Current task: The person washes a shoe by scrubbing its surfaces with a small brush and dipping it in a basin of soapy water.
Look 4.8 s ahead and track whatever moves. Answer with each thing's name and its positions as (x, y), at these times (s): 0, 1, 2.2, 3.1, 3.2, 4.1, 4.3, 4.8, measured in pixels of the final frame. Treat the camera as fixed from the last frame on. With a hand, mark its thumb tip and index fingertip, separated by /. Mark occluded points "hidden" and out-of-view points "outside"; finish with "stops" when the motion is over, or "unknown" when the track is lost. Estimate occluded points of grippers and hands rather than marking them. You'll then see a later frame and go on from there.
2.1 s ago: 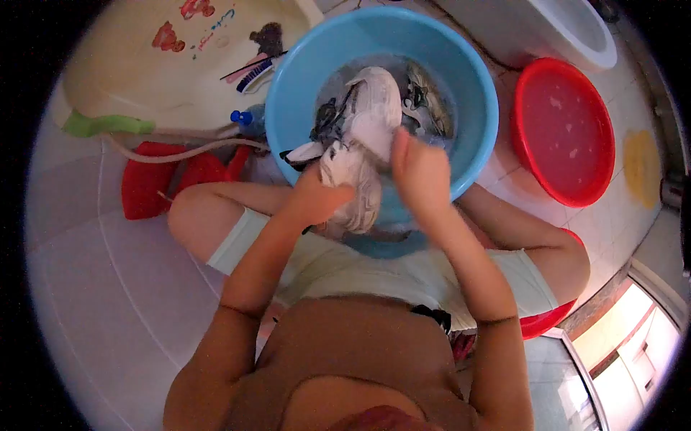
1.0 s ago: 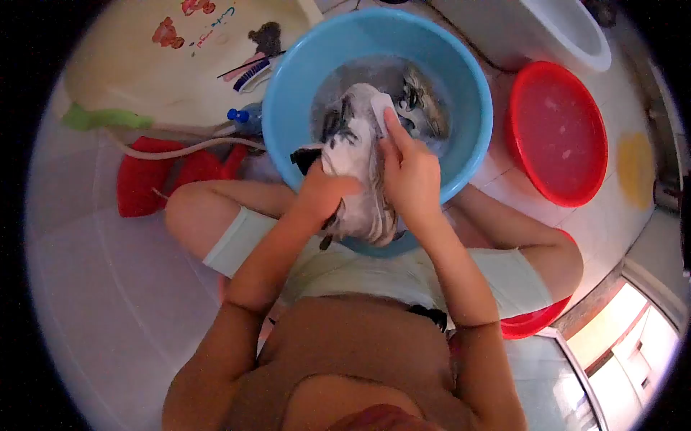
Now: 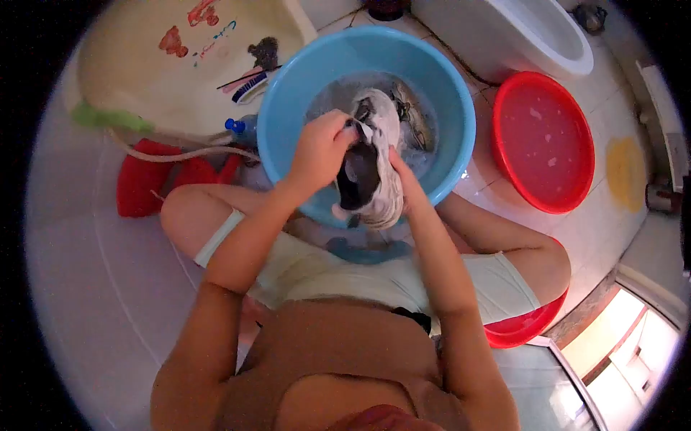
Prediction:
white sneaker with black trim: (370, 158) (309, 140) (333, 113) (319, 104) (325, 104) (344, 128) (351, 135) (341, 135)
small white scrubbing brush: hidden (348, 98) (335, 121) (373, 139) (386, 146) (342, 124) (342, 129) (341, 139)
left hand: (355, 131)/(353, 122) (328, 132)/(332, 133) (313, 123)/(341, 114) (310, 103)/(318, 110) (318, 103)/(322, 114) (317, 128)/(336, 123) (325, 136)/(342, 129) (319, 135)/(336, 128)
right hand: (392, 147)/(374, 148) (347, 120)/(357, 98) (340, 127)/(357, 118) (374, 154)/(385, 141) (382, 163)/(391, 151) (359, 116)/(361, 115) (359, 127)/(362, 128) (357, 139)/(358, 138)

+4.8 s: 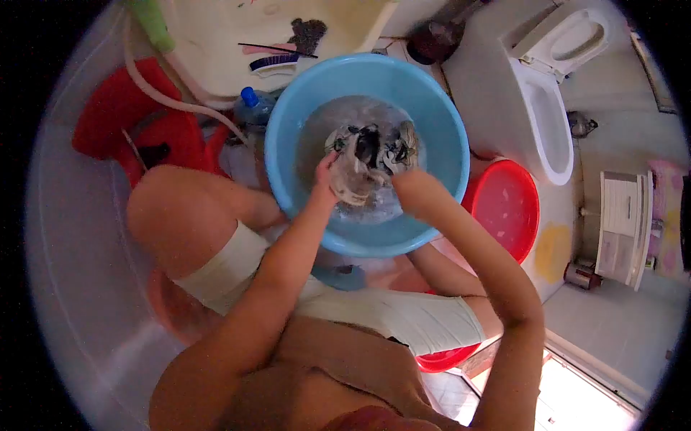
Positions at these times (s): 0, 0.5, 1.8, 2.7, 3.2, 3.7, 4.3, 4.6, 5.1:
white sneaker with black trim: (361, 162) (360, 156) (375, 126) (347, 138) (347, 140) (349, 160) (334, 142) (344, 136) (332, 181)
small white scrubbing brush: (380, 176) hidden (380, 183) (378, 161) (363, 168) (371, 175) (379, 148) (385, 132) (372, 174)
left hand: (340, 153)/(357, 153) (342, 145)/(356, 148) (368, 122)/(374, 110) (339, 130)/(346, 136) (342, 147)/(332, 141) (332, 159)/(328, 159) (326, 159)/(322, 158) (333, 140)/(326, 144) (329, 176)/(327, 173)
right hand: (397, 184)/(395, 182) (384, 170)/(383, 170) (369, 158)/(362, 161) (367, 173)/(381, 167) (350, 176)/(354, 183) (356, 183)/(363, 178) (369, 150)/(370, 153) (374, 130)/(380, 138) (368, 185)/(372, 188)

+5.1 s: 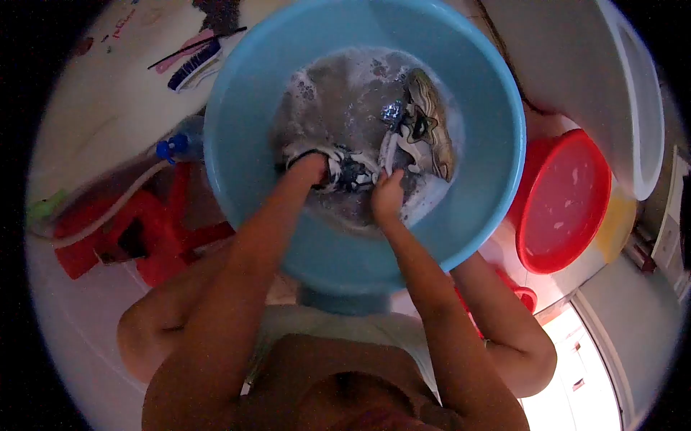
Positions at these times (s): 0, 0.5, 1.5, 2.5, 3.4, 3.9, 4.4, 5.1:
white sneaker with black trim: (337, 169) (324, 153) (282, 215) (249, 162) (260, 179) (256, 176) (258, 175) (259, 182)
small white scrubbing brush: (388, 154) (399, 156) (374, 163) (345, 132) (303, 139) (313, 143) (383, 151) (327, 140)
left hand: (331, 166)/(329, 159) (324, 180)/(328, 165) (318, 243)/(326, 207) (288, 188)/(291, 152) (288, 200)/(289, 180) (286, 200)/(286, 181) stops
right hand: (383, 172)/(391, 172) (398, 172)/(404, 166) (396, 166)/(392, 167) (355, 136)/(357, 144) (330, 138)/(336, 141) (335, 143)/(341, 135) (382, 151)/(385, 158) (332, 133)/(333, 137)

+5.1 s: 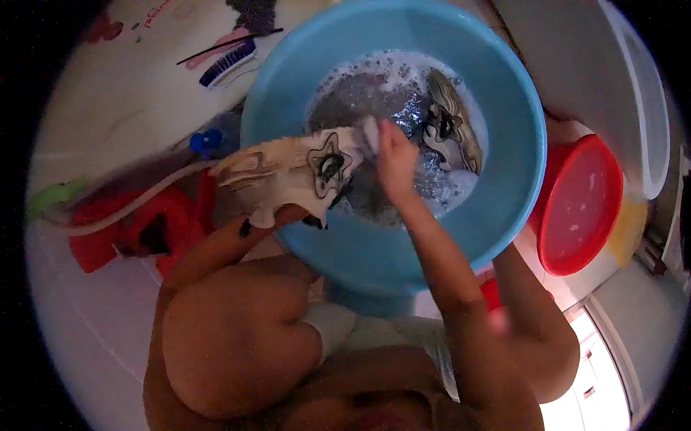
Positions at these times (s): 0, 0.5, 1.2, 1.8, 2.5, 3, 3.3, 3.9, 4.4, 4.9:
white sneaker with black trim: (292, 176) (295, 158) (295, 160) (336, 142) (334, 148) (326, 153) (327, 152) (327, 159) (332, 145) (323, 147)
small white scrubbing brush: (371, 136) (381, 170) (368, 141) (372, 132) (416, 168) (344, 129) (347, 165) (337, 118) (344, 144) (354, 75)
left hand: (319, 192)/(317, 177) (316, 191)/(315, 177) (320, 187)/(319, 177) (352, 161)/(351, 160) (338, 158)/(323, 141) (340, 155)/(330, 139) (337, 150)/(329, 136) (331, 152)/(323, 127) (335, 148)/(340, 118) (324, 161)/(330, 148)
right hand: (378, 128)/(377, 133) (398, 159)/(401, 165) (378, 139)/(376, 145) (364, 151)/(373, 143) (403, 175)/(422, 158) (349, 147)/(347, 121) (353, 170)/(348, 150) (338, 137)/(340, 117) (340, 142)/(348, 120) (351, 94)/(359, 76)

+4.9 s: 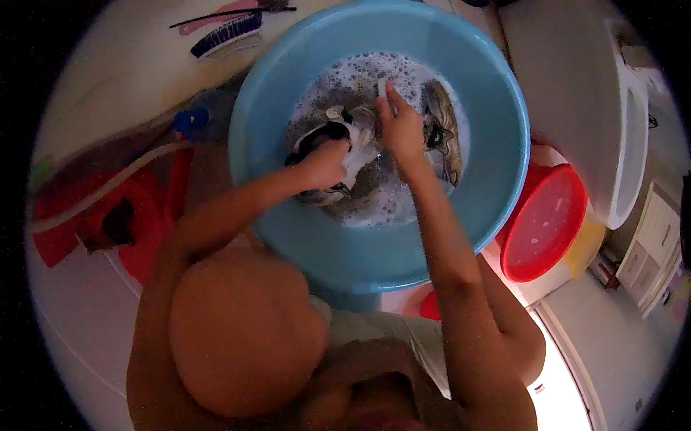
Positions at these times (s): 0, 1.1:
white sneaker with black trim: (335, 153) (352, 140)
small white scrubbing brush: (383, 95) (366, 167)
left hand: (335, 167)/(340, 155) (348, 156)/(348, 145)
right hand: (378, 113)/(386, 96) (364, 180)/(374, 155)

